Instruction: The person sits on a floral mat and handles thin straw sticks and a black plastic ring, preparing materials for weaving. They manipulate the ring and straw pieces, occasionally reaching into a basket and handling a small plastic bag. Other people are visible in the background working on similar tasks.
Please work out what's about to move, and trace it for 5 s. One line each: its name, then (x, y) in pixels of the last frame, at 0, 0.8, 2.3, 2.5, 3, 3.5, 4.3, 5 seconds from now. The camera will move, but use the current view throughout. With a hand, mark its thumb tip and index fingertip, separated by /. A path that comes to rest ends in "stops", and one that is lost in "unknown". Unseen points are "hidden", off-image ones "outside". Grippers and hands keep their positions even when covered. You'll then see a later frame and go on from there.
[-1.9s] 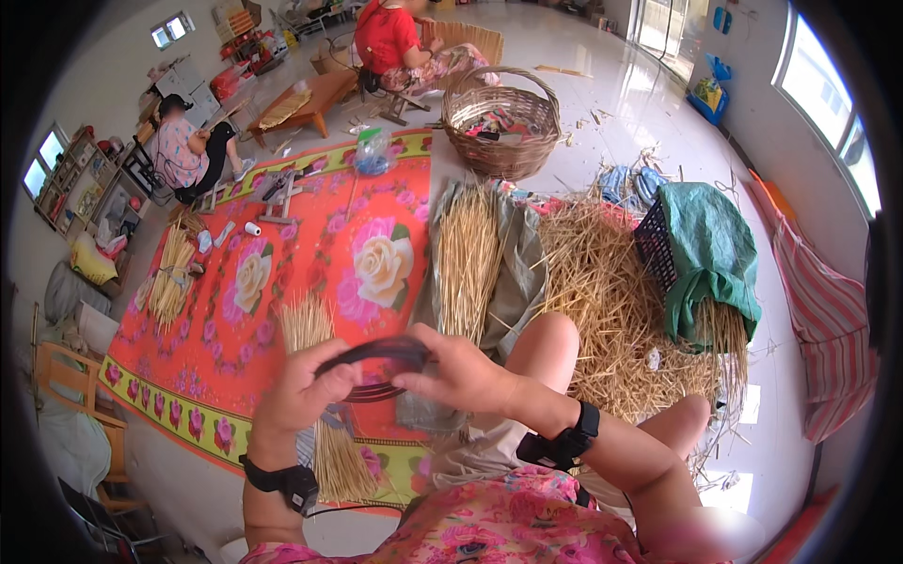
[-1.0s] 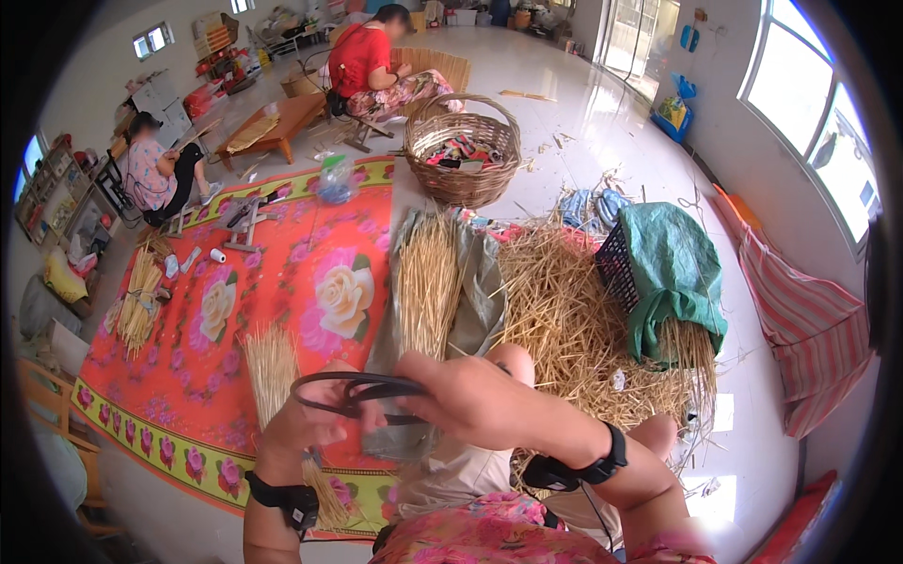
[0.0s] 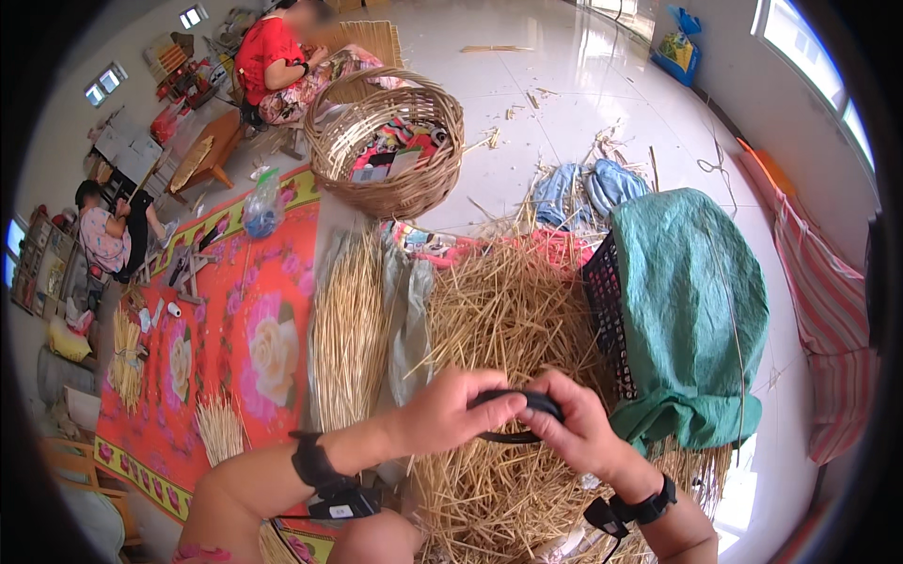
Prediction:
black coiled plastic ring: (515, 416) (145, 325) (289, 350) (270, 334) (220, 284) (170, 225) hidden hidden
left hand: (523, 406)/(499, 421) (93, 273)/(105, 346) (271, 354)/(277, 363) (295, 401)/(296, 413) (285, 330)/(294, 346) (169, 199)/(179, 232) unknown
right hand: (520, 417)/(523, 405) (174, 344)/(178, 385) (399, 209)/(398, 212) (398, 215)/(398, 217) (390, 201)/(391, 201) (261, 141)/(263, 141) unknown

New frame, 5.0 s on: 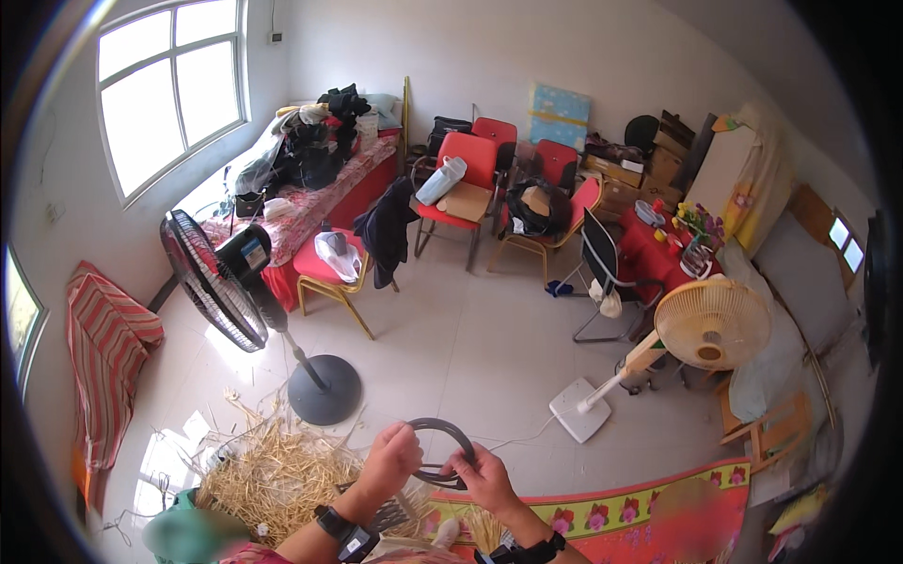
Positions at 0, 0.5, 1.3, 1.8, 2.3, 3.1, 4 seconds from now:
black coiled plastic ring: (437, 453) (463, 383) (460, 234) (459, 221) (463, 199) (465, 178) (483, 172)
small black tie strap: (468, 499) (491, 414) (469, 260) hidden hidden hidden hidden
left hand: (410, 431)/(399, 448) (434, 356)/(429, 376) (450, 216)/(447, 225) (463, 213)/(460, 217) (470, 194)/(469, 201) (468, 171)/(477, 179) (488, 163)/(494, 179)
right hand: (452, 462)/(450, 463) (479, 389)/(476, 396) (455, 249)/(447, 255) (473, 228)/(471, 229) (470, 201)/(471, 201) (472, 183)/(471, 186) (489, 181)/(485, 181)

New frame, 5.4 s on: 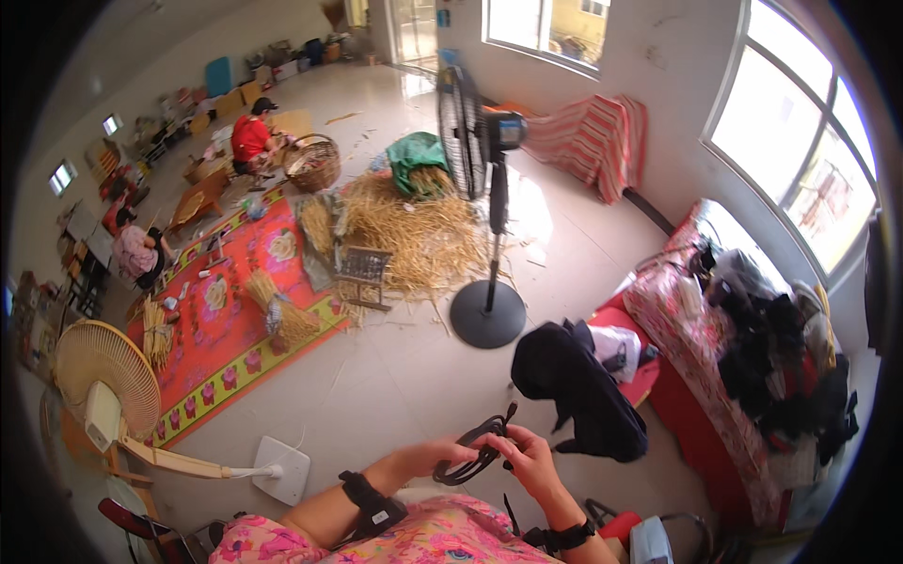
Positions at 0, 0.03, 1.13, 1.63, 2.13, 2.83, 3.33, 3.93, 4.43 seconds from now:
black coiled plastic ring: (473, 450) (469, 443) (338, 277) (281, 253) (275, 217) (289, 206) stops
small black tie strap: (508, 464) (502, 456) hidden hidden hidden hidden (302, 190) hidden hidden
left hand: (463, 456)/(490, 456) (462, 452)/(489, 450) (309, 281)/(315, 284) (281, 244)/(284, 252) (265, 211)/(274, 218) (274, 203)/(280, 213) (269, 206)/(271, 214) (286, 200)/(288, 199) (282, 207)/(284, 206)
right hand: (496, 440)/(491, 431) (490, 432)/(486, 422) (339, 266)/(334, 261) (286, 245)/(280, 238) (282, 213)/(281, 208) (294, 205)/(289, 202) (296, 180)/(294, 188) (288, 188)/(285, 200) (289, 195)/(286, 206)

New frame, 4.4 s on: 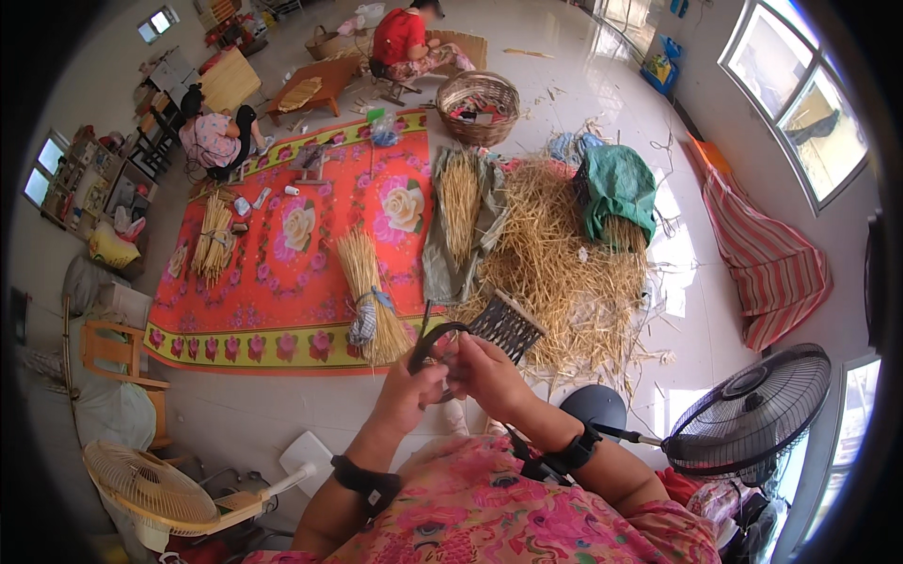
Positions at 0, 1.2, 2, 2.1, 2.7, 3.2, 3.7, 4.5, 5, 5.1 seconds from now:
black coiled plastic ring: (442, 355) (427, 345) (423, 338) (423, 339) (407, 332) (419, 343) (405, 353) (411, 354) (428, 339) (434, 336)
small black tie strap: hidden (440, 373) (447, 376) (448, 377) (434, 363) (450, 387) (426, 363) (434, 358) stops
left hand: (442, 369)/(444, 354) (430, 353)/(431, 354) (432, 352)/(430, 351) (433, 349)/(432, 350) (420, 348)/(418, 345) (434, 361)/(429, 355) (426, 372)/(420, 370) (435, 383)/(428, 364) (435, 366)/(431, 351) (427, 359)/(424, 348)
right hand: (462, 337)/(447, 349) (449, 369)/(444, 357) (442, 366)/(448, 344) (440, 367)/(444, 350) (460, 347)/(464, 333) (440, 374)/(441, 365) (431, 367)/(433, 375) (435, 367)/(438, 372) (443, 357)/(444, 353) (444, 366)/(444, 359)

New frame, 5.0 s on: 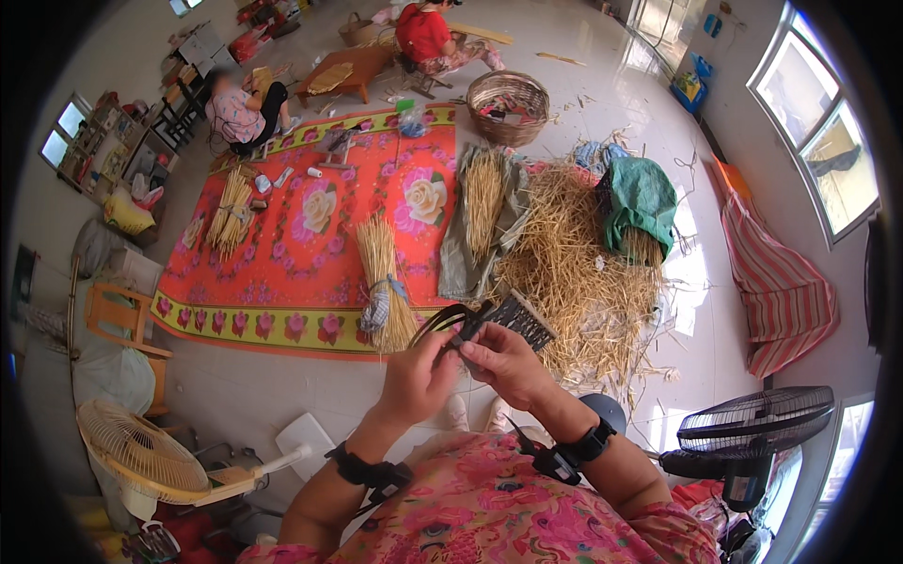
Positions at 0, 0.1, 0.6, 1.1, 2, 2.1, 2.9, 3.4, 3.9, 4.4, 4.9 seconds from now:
black coiled plastic ring: (449, 327) (455, 324) (461, 348) (456, 351) (483, 342) (482, 342) (441, 356) (443, 369) (429, 366) (455, 355) (473, 343)
small black tie strap: (459, 343) (452, 341) (445, 342) (442, 351) (462, 348) (461, 349) (486, 366) (474, 391) (451, 381) (428, 370) (447, 385)
left hand: (453, 355)/(451, 339) (445, 347)/(443, 336) (427, 338)/(440, 343) (419, 326)/(418, 348) (452, 354)/(460, 378) (452, 355)/(460, 383) (469, 392)/(452, 390) (474, 412)/(452, 407) (461, 401)/(446, 395) (448, 375)/(441, 375) (443, 354)/(447, 375)
right hand: (462, 346)/(463, 343) (462, 355)/(462, 349) (455, 356)/(453, 355) (452, 365)/(447, 366) (456, 348)/(447, 333) (456, 350)/(446, 335) (496, 349)/(492, 320) (477, 378)/(473, 370) (454, 378)/(454, 369) (465, 381)/(453, 369) (471, 381)/(457, 370)

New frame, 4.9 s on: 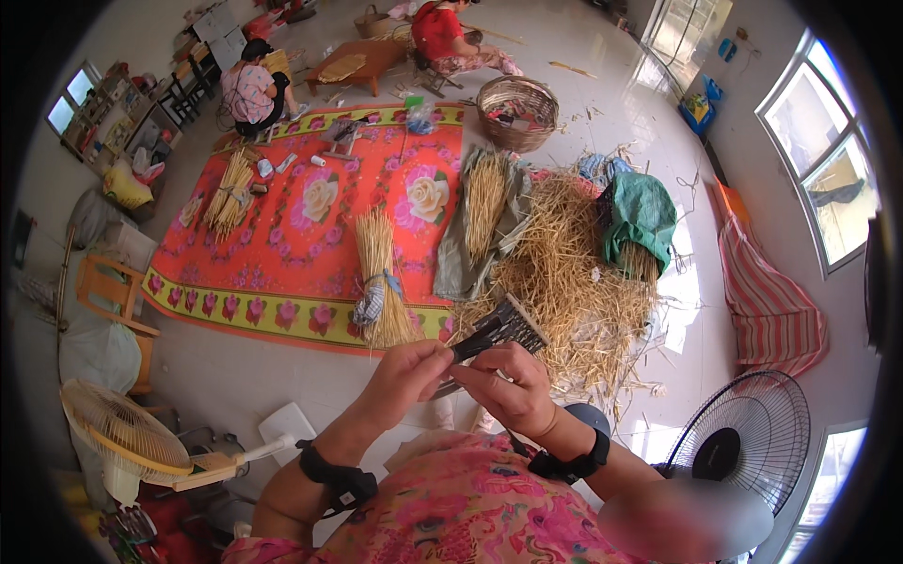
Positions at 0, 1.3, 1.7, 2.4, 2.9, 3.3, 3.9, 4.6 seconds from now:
black coiled plastic ring: (477, 343) (445, 351) (470, 363) (416, 340) (414, 330) (411, 330) (412, 336) (406, 340)
small black tie strap: (449, 384) (489, 374) (508, 384) (486, 366) (458, 373) (452, 371) (452, 367) hidden
left hand: (447, 352)/(449, 374) (447, 399)/(443, 389) (466, 419)/(469, 420) (455, 393)/(433, 387) (453, 391)/(430, 381) (449, 387)/(426, 378) (452, 384)/(436, 366) (392, 327)/(402, 352)
right hand: (472, 381)/(460, 369) (456, 373)/(446, 364) (458, 386)/(458, 385) (498, 374)/(503, 368) (479, 382)/(472, 366) (474, 385)/(461, 367) (476, 383)/(465, 363) (440, 357)/(432, 309)

